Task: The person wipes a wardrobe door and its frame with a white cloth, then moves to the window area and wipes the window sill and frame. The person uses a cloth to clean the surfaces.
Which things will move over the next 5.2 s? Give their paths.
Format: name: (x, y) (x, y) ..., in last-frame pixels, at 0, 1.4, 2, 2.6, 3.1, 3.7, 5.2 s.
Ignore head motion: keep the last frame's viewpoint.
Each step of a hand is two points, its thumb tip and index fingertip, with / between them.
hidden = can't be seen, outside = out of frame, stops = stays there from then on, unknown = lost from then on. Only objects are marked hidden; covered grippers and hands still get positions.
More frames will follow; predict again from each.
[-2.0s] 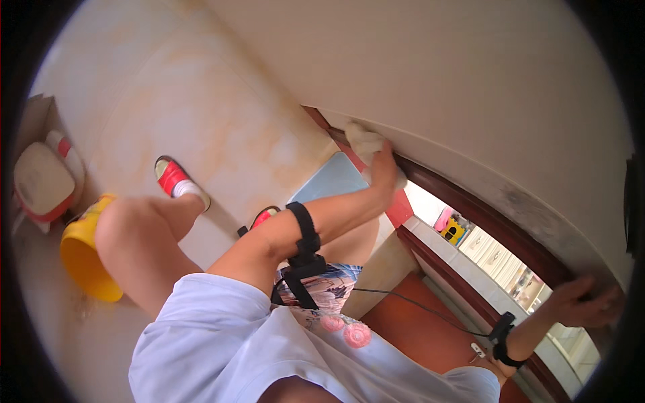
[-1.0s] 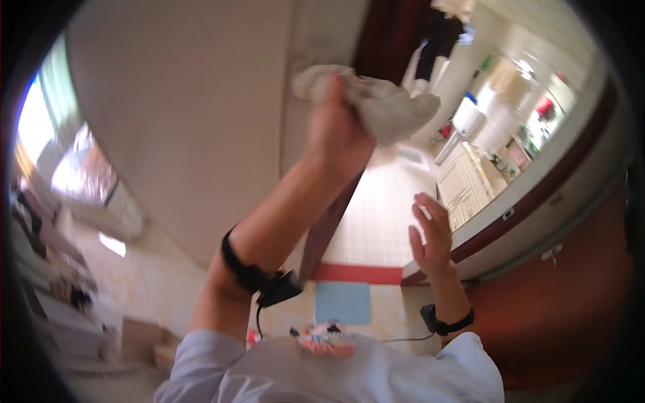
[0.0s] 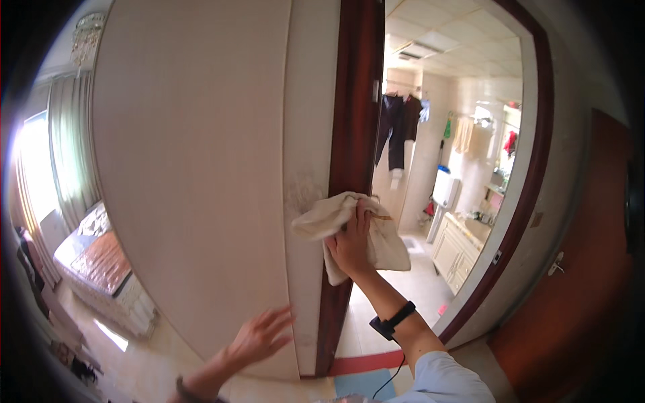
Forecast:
white cloth: (355, 230) (316, 244) outside (351, 112) (332, 269) (313, 307) (309, 344)
left hand: (286, 339)/(288, 319) (228, 351)/(234, 336) (239, 334)/(240, 320) (281, 359)/(278, 345) outside outside outside
right hand: (328, 236)/(332, 223) (295, 235)/(312, 212) outside (312, 105)/(328, 106) (329, 264)/(325, 248) (317, 302)/(306, 294) (316, 338)/(314, 335)

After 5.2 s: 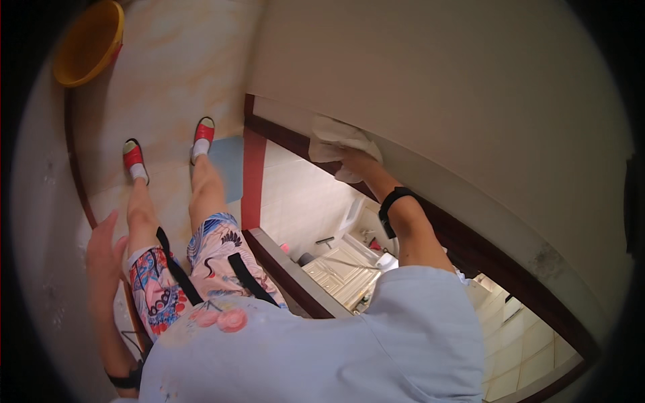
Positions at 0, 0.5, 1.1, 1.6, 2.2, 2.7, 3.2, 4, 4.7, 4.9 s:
white cloth: (341, 144) (395, 179) (262, 114) (327, 145) (279, 122) (266, 114) (285, 133) (237, 110) (246, 123) (241, 115)
left hand: (119, 237)/(111, 214) (144, 225)/(137, 205) (144, 259)/(138, 248) (130, 238)/(133, 236) unknown
right hand: (354, 162)/(353, 155) (402, 195)/(394, 178) (265, 124)/(262, 118) (326, 161)/(320, 145) (274, 143)/(276, 124) (266, 135)/(267, 119) (288, 138)/(286, 135) (374, 207)/(379, 201) (372, 225)/(382, 220) (386, 214)/(395, 214)

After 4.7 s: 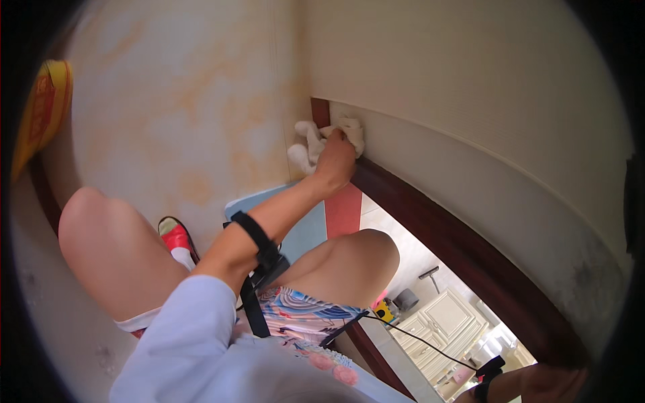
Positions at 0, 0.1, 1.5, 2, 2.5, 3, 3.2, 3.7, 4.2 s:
white cloth: (326, 141) (318, 130) (328, 125) (310, 112) (309, 114) (330, 131) (318, 124) (321, 124) (316, 114)
left hand: (340, 153)/(341, 139) (338, 149)/(338, 137) (363, 138)/(360, 116) (316, 118)/(321, 107) (315, 115)/(316, 109) (345, 129)/(347, 111) (349, 144)/(349, 127) (348, 136)/(349, 119) (313, 126)/(314, 116)
right hand: (565, 378)/(579, 368) (582, 345)/(591, 341) (581, 353)/(592, 339) (583, 344)/(592, 332) (583, 340)/(593, 327) (579, 351)/(589, 335) (579, 347)/(588, 335) (577, 349)/(586, 335) (579, 344)/(589, 332)

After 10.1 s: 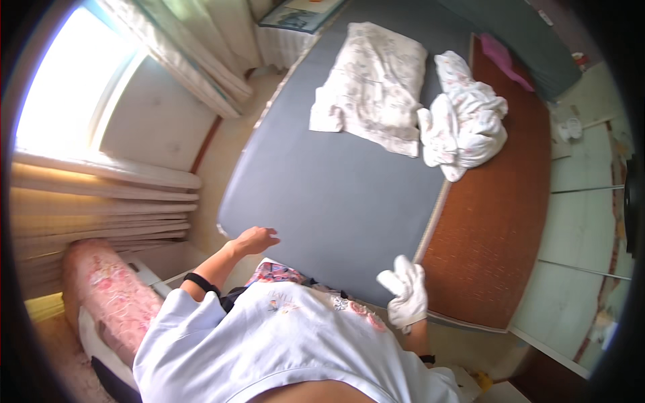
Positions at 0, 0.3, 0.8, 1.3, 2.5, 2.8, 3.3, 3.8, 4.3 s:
white cloth: (405, 292) (360, 270) (204, 184) (150, 93) (208, 2) outside outside outside (251, 0)
left hand: (275, 241)/(273, 237) (232, 209)/(235, 199) (142, 159)/(146, 152) (121, 137)/(122, 131) (129, 87)/(130, 84) (134, 88)/(136, 88) (156, 66)/(156, 66) (159, 63)/(159, 62) (167, 65)/(165, 66)
right hand: (412, 275)/(406, 275) (348, 264)/(349, 254) (197, 177)/(198, 170) (146, 90)/(148, 91) outside/(209, 0) outside outside (209, 4)/outside outside

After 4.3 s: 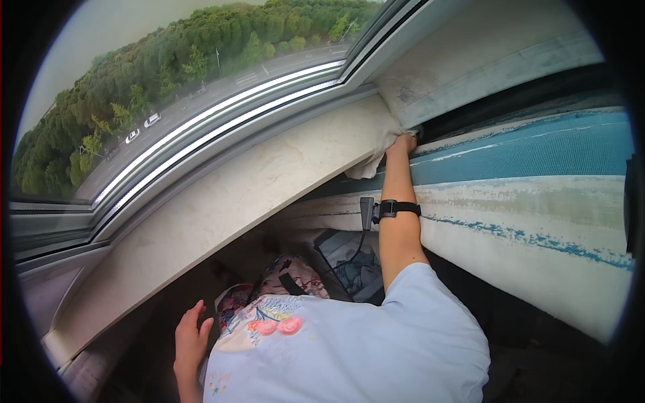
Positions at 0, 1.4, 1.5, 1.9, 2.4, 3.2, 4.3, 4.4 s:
white cloth: (381, 151) (315, 146) (284, 156) (210, 175) (376, 81) (97, 268) (62, 321) (63, 322)
left hand: (210, 323)/(201, 303) (206, 347)/(193, 325) (205, 346)/(192, 325) (214, 332)/(198, 312) (208, 284)/(193, 271) (91, 376)/(83, 370) (94, 375)/(87, 375) (94, 375)/(87, 376)
right hand: (406, 128)/(402, 122) (277, 131)/(306, 119) (241, 149)/(269, 129) (176, 199)/(180, 176) (356, 76)/(365, 69) (114, 295)/(89, 280) (66, 335)/(57, 325) (66, 336)/(58, 327)

